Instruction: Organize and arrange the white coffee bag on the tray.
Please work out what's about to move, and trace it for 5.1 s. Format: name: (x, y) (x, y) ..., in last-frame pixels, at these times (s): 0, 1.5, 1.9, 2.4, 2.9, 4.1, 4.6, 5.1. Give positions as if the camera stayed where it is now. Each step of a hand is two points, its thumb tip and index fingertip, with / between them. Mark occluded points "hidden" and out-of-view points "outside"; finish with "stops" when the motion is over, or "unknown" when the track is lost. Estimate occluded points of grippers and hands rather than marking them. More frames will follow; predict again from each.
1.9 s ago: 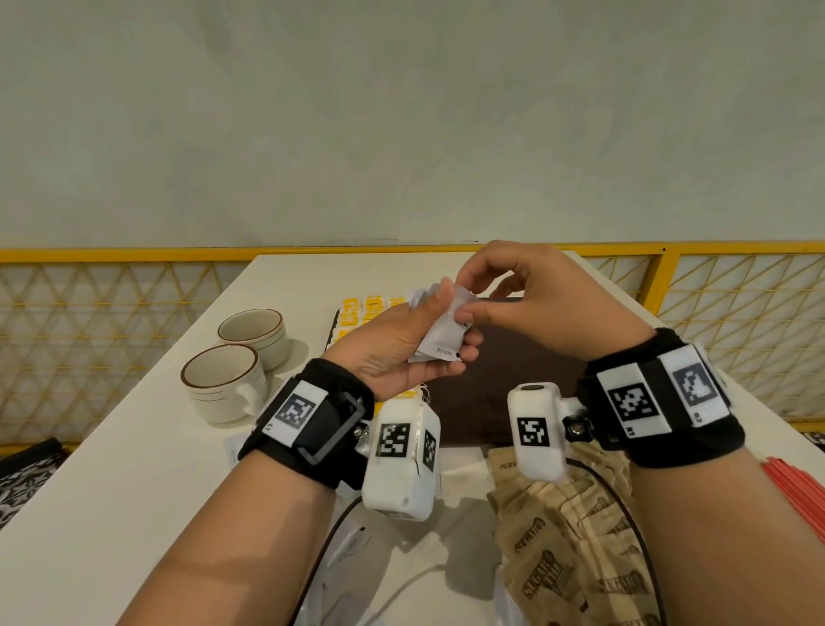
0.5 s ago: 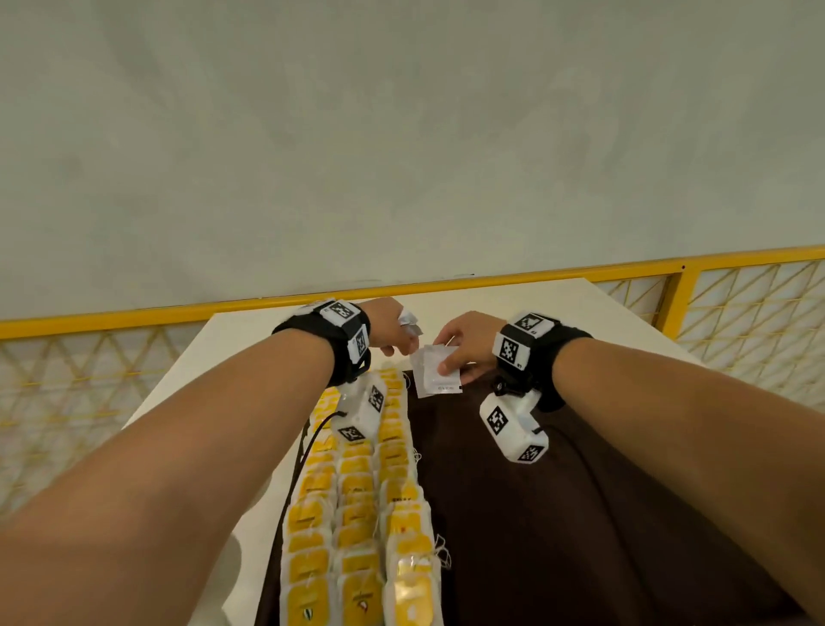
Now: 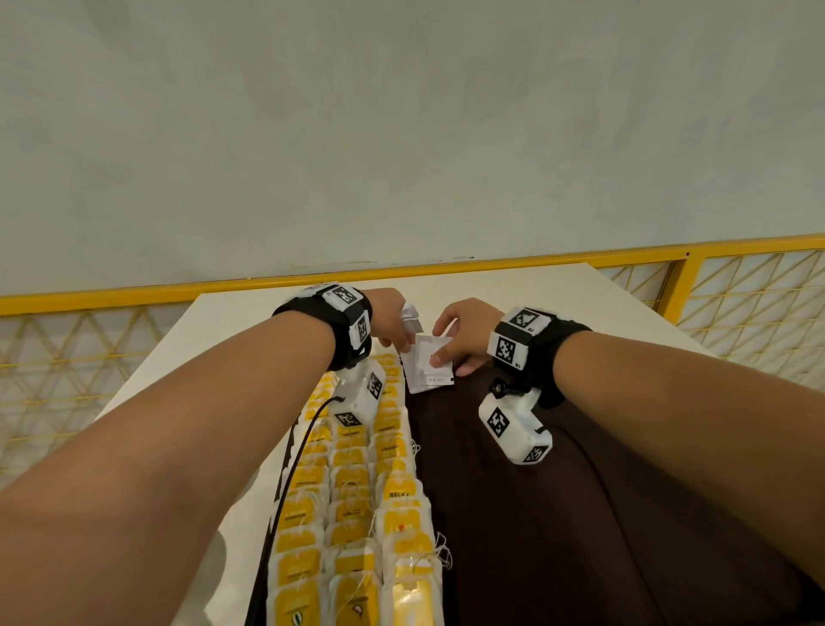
small stack of white coffee bags: (410, 316) (407, 313) (393, 299) (396, 291) (401, 302) (416, 327) (412, 322) (391, 311)
white coffee bag: (429, 363) (424, 378) (424, 382) (424, 382) (424, 382) hidden hidden hidden
white coffee bag: hidden hidden (400, 294) (402, 288) (411, 295) (433, 397) (426, 406) (431, 421)
left hand: (407, 349)/(407, 345) (410, 345)/(405, 340) (412, 242)/(417, 311) (382, 213)/(441, 279) (410, 229)/(444, 281) (417, 366)/(410, 351) (416, 364)/(401, 349) (397, 348)/(381, 338)
right hand: (431, 364)/(435, 338) (432, 370)/(437, 354) (424, 301)/(427, 282) (410, 282)/(407, 255) (408, 293)/(416, 281) (437, 399)/(444, 371) (438, 396)/(441, 370) (434, 375)/(437, 355)

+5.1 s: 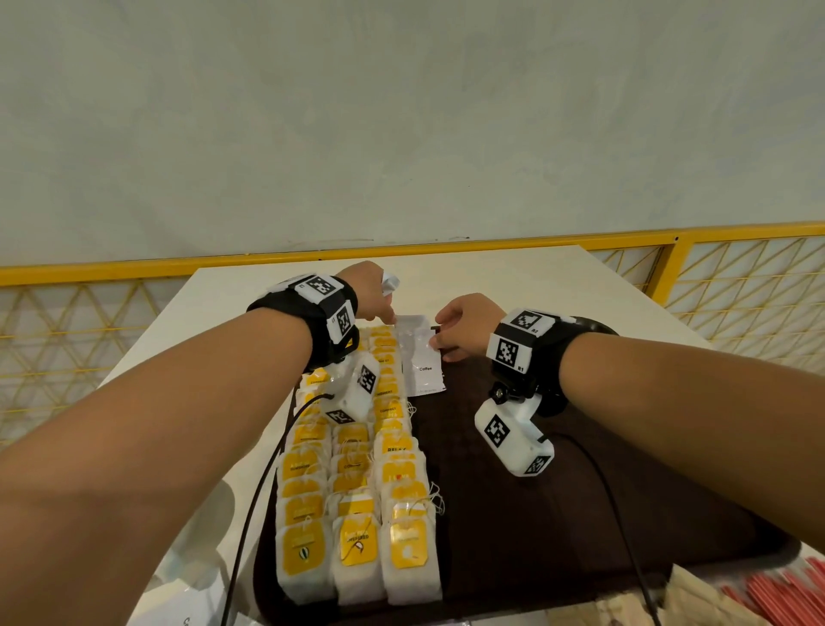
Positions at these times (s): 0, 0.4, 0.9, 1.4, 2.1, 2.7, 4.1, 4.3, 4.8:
small stack of white coffee bags: (389, 283) (379, 263) (429, 335) (426, 376) (422, 363) stops
left hand: (394, 319)/(380, 309) (401, 255)/(396, 303) (429, 306)/(423, 310) (421, 352)/(422, 351) (406, 341)/(409, 335) (397, 304)/(403, 296) outside outside outside
right hand: (429, 345)/(433, 327) (433, 322)/(432, 306) (445, 341)/(451, 332) (445, 383)/(450, 371) (433, 382)/(437, 359) (440, 348)/(434, 334) outside outside outside

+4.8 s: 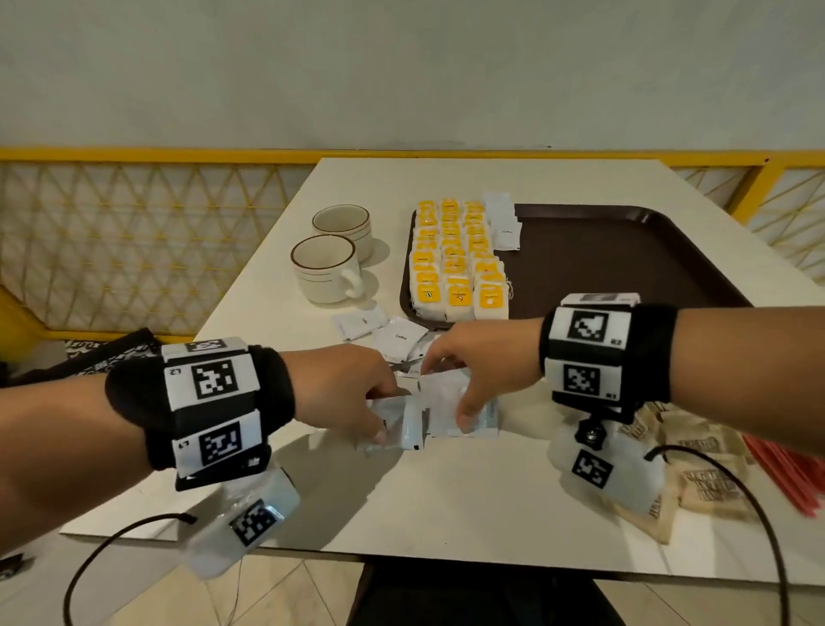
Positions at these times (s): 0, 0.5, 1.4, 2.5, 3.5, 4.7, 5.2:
bunch of white coffee bags: (436, 409) (454, 321) (640, 124) (660, 122) (689, 112) (627, 153) (561, 195)
left hand: (393, 434)/(372, 423) (429, 331)/(417, 332) (574, 140)/(588, 139) (552, 152)/(542, 112) (546, 135)/(551, 124) (541, 151)/(543, 130) (534, 128)/(547, 118)
right hand: (448, 424)/(416, 371) (466, 343)/(464, 325) (652, 114)/(629, 111) (662, 117)/(639, 123) (684, 105)/(667, 111) (615, 159)/(614, 157) (561, 205)/(553, 198)

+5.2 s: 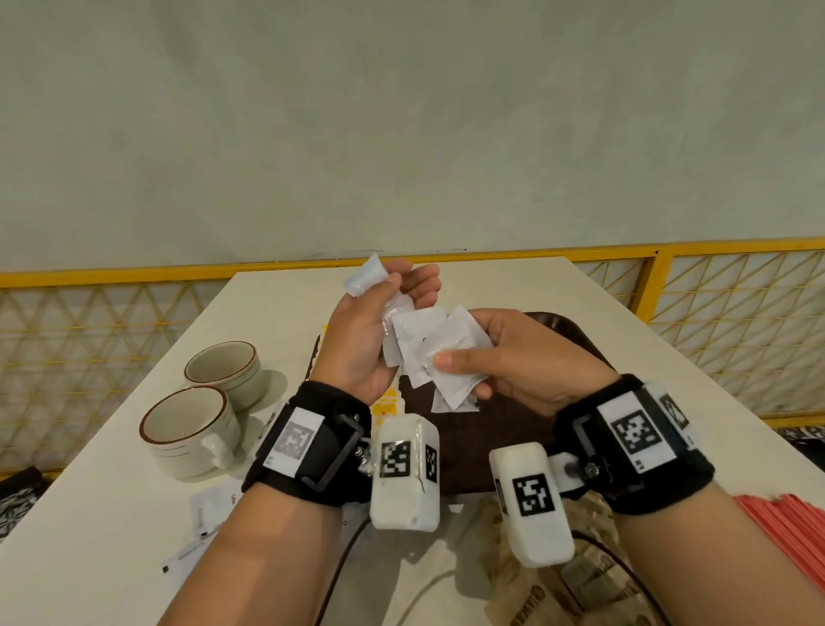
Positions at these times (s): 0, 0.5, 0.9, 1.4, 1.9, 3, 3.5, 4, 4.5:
bunch of white coffee bags: (436, 346) (444, 326) (449, 331) (399, 323) (415, 312) (395, 308) (406, 319) (417, 335) (409, 315)
left hand: (401, 276)/(411, 268) (441, 299)/(455, 286) (444, 295)/(470, 307) (419, 286)/(428, 294) (456, 325)/(449, 317) (417, 298)/(414, 296) (430, 297)/(441, 306) (401, 280)/(457, 301) (432, 306)/(439, 297)
right hand: (435, 359)/(426, 351) (446, 335)/(439, 329) (446, 333)/(444, 324) (471, 304)/(462, 309) (483, 293)/(462, 314) (513, 283)/(525, 293) (470, 308)/(478, 318) (481, 290)/(492, 298) (476, 327)/(469, 289)

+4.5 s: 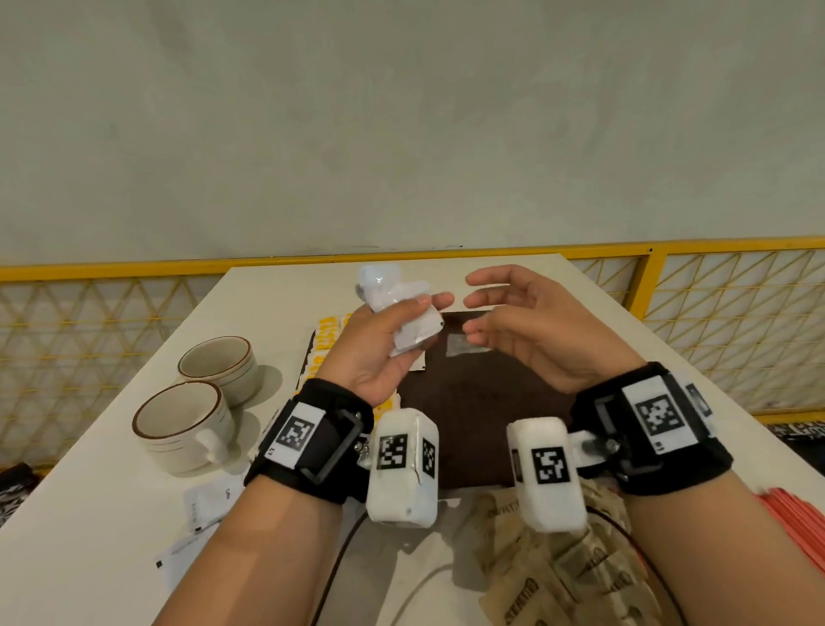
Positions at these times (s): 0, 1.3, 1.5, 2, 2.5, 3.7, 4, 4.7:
bunch of white coffee bags: (405, 310) (438, 338) (446, 347) (452, 350) (444, 341) (441, 349) (441, 347) (376, 280)
left hand: (428, 301)/(435, 291) (459, 306)/(473, 319) (468, 341)/(478, 340) (480, 341)/(488, 335) (482, 375)/(476, 344) (479, 343)/(481, 343) (481, 340)/(481, 338) (403, 311)/(394, 301)
right hand: (472, 321)/(466, 284) (426, 389)/(429, 266) (432, 394)/(429, 280) (436, 398)/(426, 314) (465, 356)/(453, 318) (467, 341)/(466, 332) (463, 350)/(455, 331) (449, 318)/(442, 304)

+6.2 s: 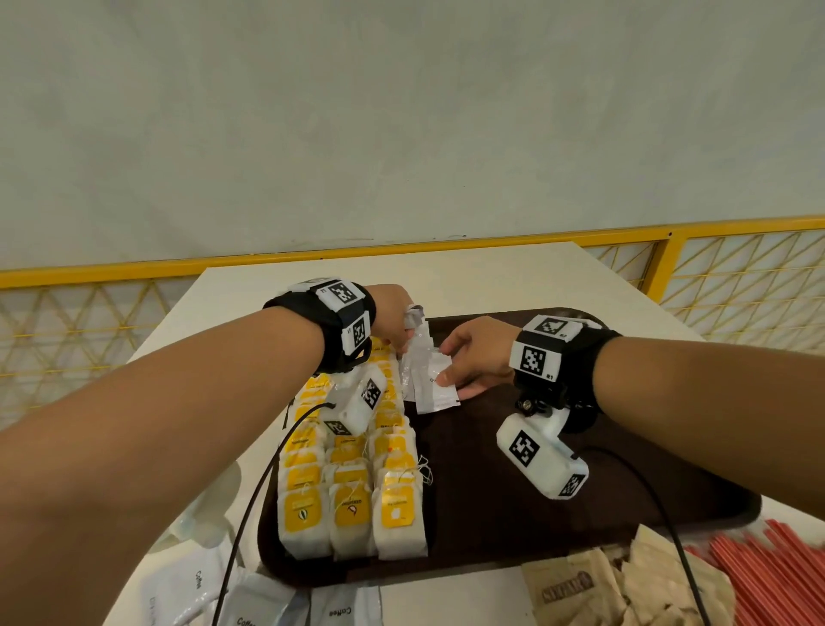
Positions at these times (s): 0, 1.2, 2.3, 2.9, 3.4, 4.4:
bunch of white coffee bags: (414, 316) (413, 321) (419, 312) (399, 302) (422, 316) (396, 298)
white coffee bag: (436, 383) (431, 388) (432, 388) (437, 401) stops
left hand: (405, 344)/(400, 336) (400, 343)/(398, 339) (406, 334)/(407, 330) (398, 337)/(389, 327) (405, 340)/(407, 333) (392, 337)/(381, 326)
right hand: (440, 384)/(438, 358) (441, 384)/(435, 367) (442, 372)/(431, 358) (432, 366)/(437, 351) stops

